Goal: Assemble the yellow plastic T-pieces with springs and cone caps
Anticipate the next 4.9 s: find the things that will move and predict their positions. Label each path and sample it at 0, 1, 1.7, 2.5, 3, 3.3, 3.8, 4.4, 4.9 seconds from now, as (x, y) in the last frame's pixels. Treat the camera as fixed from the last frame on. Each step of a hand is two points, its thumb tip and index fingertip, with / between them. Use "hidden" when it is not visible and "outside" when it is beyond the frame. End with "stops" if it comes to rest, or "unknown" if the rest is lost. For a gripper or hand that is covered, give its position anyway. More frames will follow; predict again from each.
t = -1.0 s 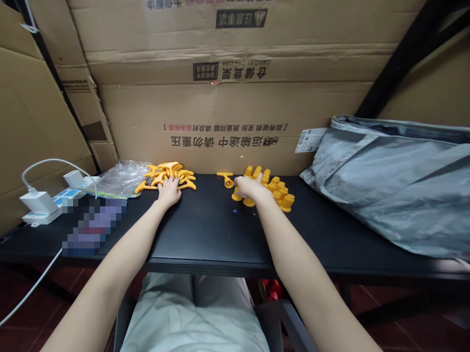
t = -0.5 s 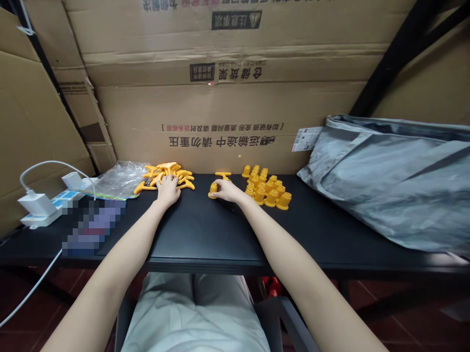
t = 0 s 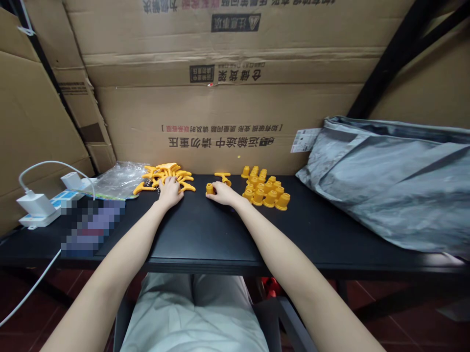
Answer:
left hand: (182, 192)/(182, 193) (183, 192)/(188, 191) (188, 189)/(190, 186) (188, 189)/(189, 184) (187, 190)/(188, 184) (187, 189)/(189, 183) (186, 188)/(187, 181) (190, 187)/(188, 183) (191, 187)/(189, 183)
right hand: (207, 196)/(211, 194) (224, 194)/(217, 191) (211, 191)/(209, 187) (210, 187)/(209, 184) (207, 189)/(210, 183) (209, 177)/(212, 191) (208, 183)/(208, 180) stops

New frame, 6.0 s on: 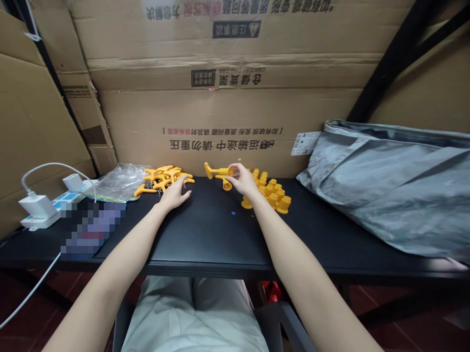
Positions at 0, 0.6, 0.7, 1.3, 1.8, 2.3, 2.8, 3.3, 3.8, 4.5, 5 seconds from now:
yellow cone cap: (227, 171) (221, 179) (220, 180) (215, 188) (215, 187) (219, 184) (217, 184) (219, 185) (219, 185) hidden hidden
yellow cone cap: hidden hidden hidden hidden hidden hidden hidden hidden (222, 198) (214, 190) (210, 188)
yellow T-piece with metal spiral: hidden hidden hidden hidden hidden hidden hidden hidden (157, 181) (166, 187) (182, 183)
left hand: (190, 192)/(189, 177) (190, 193)/(192, 184) (190, 193)/(192, 184) (190, 193)/(192, 186) (190, 194)/(192, 186) (190, 194)/(192, 187) (190, 194)/(193, 188) (179, 186)/(182, 186) (166, 188)/(171, 182) (164, 188)/(168, 185) (177, 183)/(179, 183)
right hand: (224, 178)/(226, 169) (220, 178)/(215, 176) (218, 180)/(213, 177) (214, 191)/(214, 184) (212, 189)/(213, 185) (218, 186)/(219, 182) (215, 187)/(217, 182) (239, 184)/(241, 181) (223, 201)/(220, 195) (210, 196)/(213, 192) (211, 194)/(210, 189)

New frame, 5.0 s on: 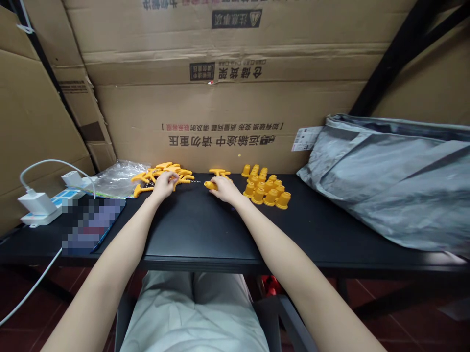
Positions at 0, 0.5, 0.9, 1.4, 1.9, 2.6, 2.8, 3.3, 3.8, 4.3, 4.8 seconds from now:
yellow T-piece with metal spiral: (181, 180) (185, 184) (189, 186) stops
left hand: (177, 179)/(179, 179) (183, 181)/(183, 181) (187, 183)/(187, 182) (188, 187)/(188, 182) stops
right hand: (211, 190)/(210, 186) (217, 188)/(214, 184) (209, 188)/(205, 183) (206, 189)/(200, 182) (208, 187)/(207, 177) (206, 185)/(210, 180) (208, 175)/(211, 187) (207, 178)/(211, 187) (207, 179)/(211, 186) (207, 183)/(208, 184) (205, 186)/(205, 185)

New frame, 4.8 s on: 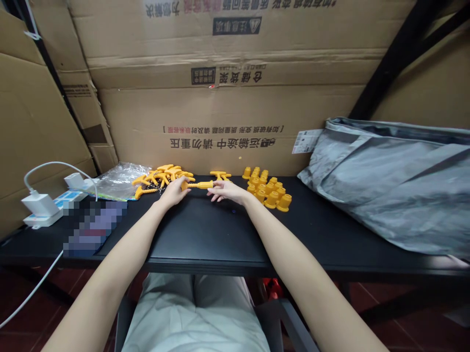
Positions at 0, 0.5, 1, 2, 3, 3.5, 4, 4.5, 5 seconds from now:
yellow cone cap: (206, 185) (206, 184) (216, 178) stops
yellow T-piece with metal spiral: (190, 185) (189, 185) (209, 170) (213, 174) stops
yellow T-piece with metal spiral: hidden hidden hidden hidden hidden hidden hidden (159, 175) (175, 178)
left hand: (189, 190)/(189, 183) (190, 190)/(189, 179) (189, 191)/(190, 177) (188, 191)/(191, 185) (165, 187)/(170, 179) (167, 188)/(170, 181) (166, 188)/(167, 183) (164, 177)/(167, 177) (180, 178)/(182, 185)
right hand: (206, 189)/(206, 187) (208, 188)/(206, 181) (220, 182)/(213, 173) (232, 183)/(233, 179) (210, 198)/(210, 190) (203, 197)/(207, 197) stops

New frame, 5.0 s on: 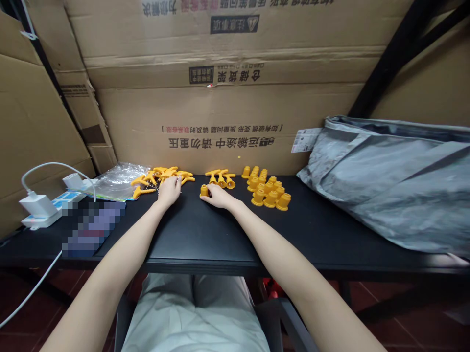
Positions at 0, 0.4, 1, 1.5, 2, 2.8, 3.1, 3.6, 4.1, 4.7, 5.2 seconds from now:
yellow T-piece with metal spiral: (173, 178) (186, 192) (184, 195) (182, 195) (189, 188) stops
left hand: (179, 178)/(181, 185) (191, 193)/(191, 194) (189, 197)/(192, 189) (177, 201)/(179, 197) (185, 192)/(187, 187) (185, 191)/(187, 183) (185, 191)/(186, 182) (189, 190)/(186, 184) stops
right hand: (202, 197)/(205, 196) (210, 192)/(207, 188) (208, 193)/(203, 189) (207, 194)/(203, 190) (207, 190)/(203, 186) (206, 180)/(210, 187) (205, 186)/(211, 184) (205, 180)/(208, 187) (206, 182)/(207, 184) (206, 177)/(210, 188) (206, 179)/(207, 183)

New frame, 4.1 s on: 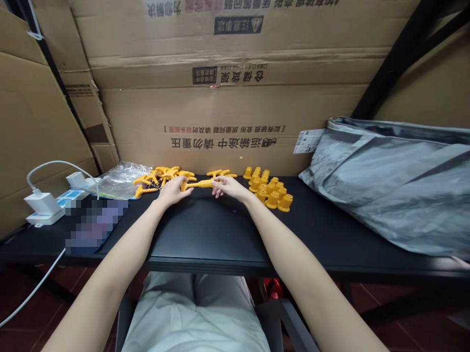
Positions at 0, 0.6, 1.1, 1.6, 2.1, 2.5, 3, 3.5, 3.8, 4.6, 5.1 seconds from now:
yellow cone cap: (206, 184) (206, 184) (206, 184) (206, 185) (206, 185) (206, 184) (206, 185) (206, 185) (206, 185) (224, 173) (215, 177)
yellow T-piece with metal spiral: (189, 186) (189, 186) (189, 186) (189, 186) (189, 186) (189, 186) (189, 187) (189, 187) (189, 187) (207, 172) (209, 168)
left hand: (191, 189)/(188, 184) (192, 189)/(188, 184) (192, 189)/(188, 184) (192, 190)/(188, 184) (193, 190)/(189, 184) (192, 190)/(188, 184) (192, 191)/(189, 184) (193, 191)/(189, 184) (193, 191)/(189, 184) (194, 192)/(193, 175) (192, 192)/(194, 185)
right hand: (208, 182)/(209, 184) (208, 177)/(212, 188) (208, 179)/(209, 183) (208, 180)/(210, 185) (207, 176)/(212, 188) (207, 179)/(209, 186) (206, 181)/(209, 187) (206, 178)/(210, 188) (206, 177)/(211, 188) (225, 167)/(225, 172) (210, 181)/(213, 175)

